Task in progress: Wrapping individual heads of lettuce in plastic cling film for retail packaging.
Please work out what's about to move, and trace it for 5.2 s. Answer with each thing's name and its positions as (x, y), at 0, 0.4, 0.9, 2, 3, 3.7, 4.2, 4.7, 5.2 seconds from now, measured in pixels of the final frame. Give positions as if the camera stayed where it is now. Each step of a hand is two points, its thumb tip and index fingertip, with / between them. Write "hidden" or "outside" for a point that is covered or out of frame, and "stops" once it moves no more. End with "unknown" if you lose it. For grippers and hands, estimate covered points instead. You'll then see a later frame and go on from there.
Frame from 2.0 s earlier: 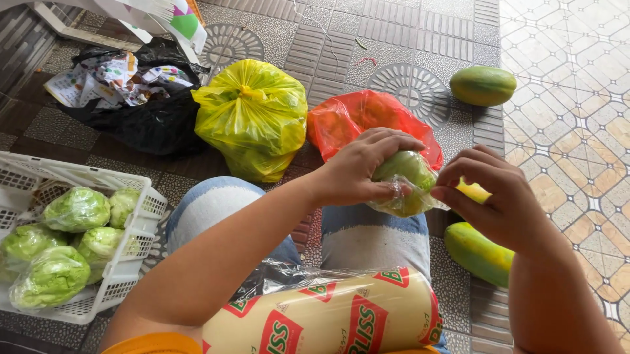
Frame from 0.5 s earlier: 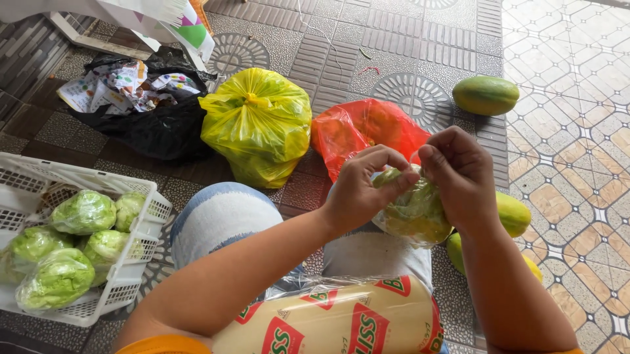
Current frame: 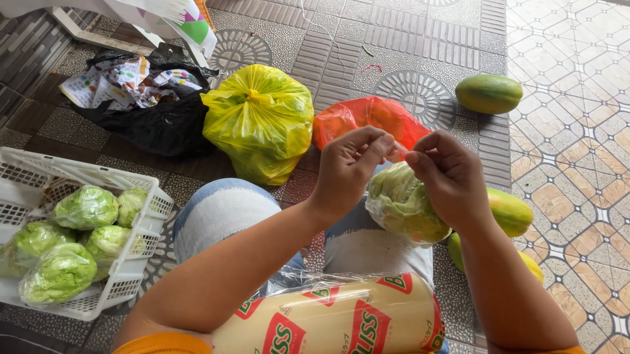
lettuce head in cling film: (407, 203) (406, 207) (405, 209) (410, 210) (412, 212) (411, 211) (407, 212) stops
left hand: (391, 135)/(399, 147) (370, 131)/(379, 146) (375, 136)/(380, 153) (418, 185)/(413, 181) (415, 187)/(415, 179) (404, 169)/(404, 172) (394, 141)/(399, 143) (395, 137)/(397, 142) (411, 161)/(406, 164)
right hand: (409, 154)/(411, 159) (424, 151)/(410, 152) (422, 182)/(425, 185) (467, 182)/(464, 183) (445, 160)/(442, 164) (482, 154)/(477, 156) (461, 151)/(455, 146) (401, 160)/(397, 167) (422, 154)/(422, 161)

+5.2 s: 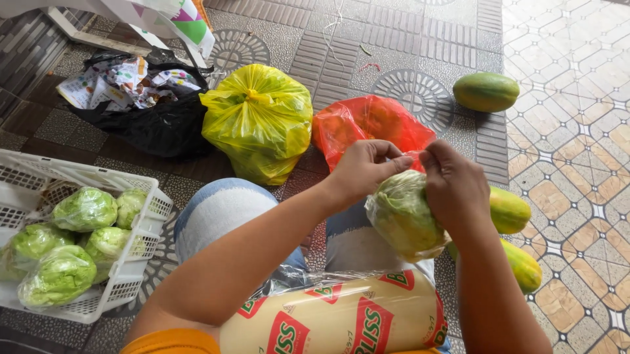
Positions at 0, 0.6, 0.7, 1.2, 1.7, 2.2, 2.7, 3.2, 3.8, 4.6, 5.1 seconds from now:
lettuce head in cling film: (407, 213) (404, 219) (406, 197) (414, 201) (406, 206) (397, 207) (394, 177) (427, 199) (403, 198) (406, 209) (402, 205)
left hand: (412, 160)/(407, 163) (391, 158)/(399, 168) (398, 153)/(401, 160) (410, 190)/(406, 190) (410, 156)/(403, 170) (403, 176)/(360, 167) (418, 203)/(361, 148) (421, 242)/(383, 153) (412, 244)/(370, 161) (408, 202)/(408, 169) (406, 183)/(405, 189)
right hand: (423, 152)/(423, 159) (413, 165)/(409, 170) (425, 160)/(415, 164) (436, 169)/(430, 176) (432, 169)/(424, 177) (431, 182)/(438, 168) (431, 176)/(426, 159) (462, 189)/(426, 159) (476, 224)/(456, 181) (435, 163)/(430, 167) (426, 179)/(428, 148)

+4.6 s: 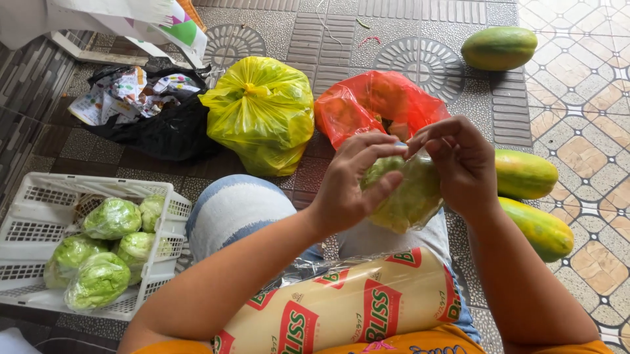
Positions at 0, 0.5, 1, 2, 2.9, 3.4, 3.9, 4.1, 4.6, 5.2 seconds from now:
lettuce head in cling film: (402, 189) (397, 185) (392, 183) (393, 196) (408, 191) (407, 190) (404, 197) (406, 201) (386, 217) (363, 159)
left hand: (402, 182)/(400, 147) (397, 162)/(397, 169) (382, 152)/(382, 164) (395, 188)/(391, 182) (409, 148)/(404, 153) (388, 141)/(391, 153) (384, 150)/(382, 156) (417, 181)/(394, 167) (386, 227)/(398, 184) (327, 135)/(362, 144)
right hand: (428, 136)/(425, 142) (421, 155)/(421, 121) (409, 148)/(408, 124) (425, 163)/(415, 176) (457, 152)/(455, 159) (436, 138)/(427, 145) (436, 152)/(439, 156) (436, 165)/(431, 156) (413, 191)/(407, 169) (432, 249)/(407, 247)

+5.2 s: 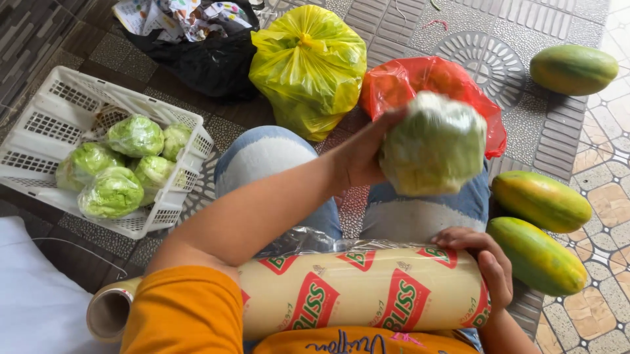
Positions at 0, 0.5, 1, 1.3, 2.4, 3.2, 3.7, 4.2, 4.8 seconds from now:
lettuce head in cling film: (433, 145) (199, 66) (166, 45) (190, 40) (200, 50) (193, 41) (224, 36) (343, 110) (341, 123)
left hand: (404, 108)/(435, 128) (121, 60)/(198, 36) (107, 39)/(171, 26) (130, 36)/(188, 23) (137, 46)/(185, 33) (139, 38)/(189, 27) (164, 29)/(219, 22) (319, 121)/(341, 73) (327, 138)/(343, 86)
right hand: (484, 254)/(452, 246) (312, 168)/(309, 167) (294, 154)/(299, 139) (287, 153)/(292, 153) (303, 157)/(304, 161) (321, 166)/(327, 166) (315, 115)/(309, 115) (391, 52)/(367, 20) (366, 120)/(348, 86)

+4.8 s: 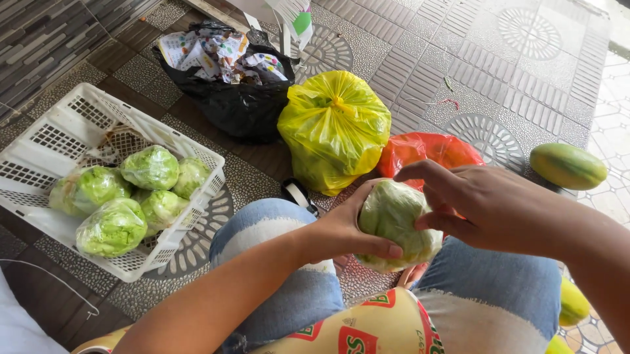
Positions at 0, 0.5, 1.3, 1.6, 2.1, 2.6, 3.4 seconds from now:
lettuce head in cling film: (398, 225) (406, 236) (397, 191) (384, 189) (274, 120) (283, 107) (277, 106)
left hand: (396, 252)/(398, 185) (394, 283)/(404, 183) (368, 177)/(346, 143) (375, 188)/(364, 152) (228, 116)/(260, 108) (244, 108)/(272, 108) (236, 107)/(256, 96)
right hand: (421, 226)/(406, 189) (424, 249)/(394, 157) (379, 192)/(373, 179) (375, 200)/(371, 192) (311, 210)/(312, 201) (302, 213)/(306, 216) (326, 211)/(325, 212)

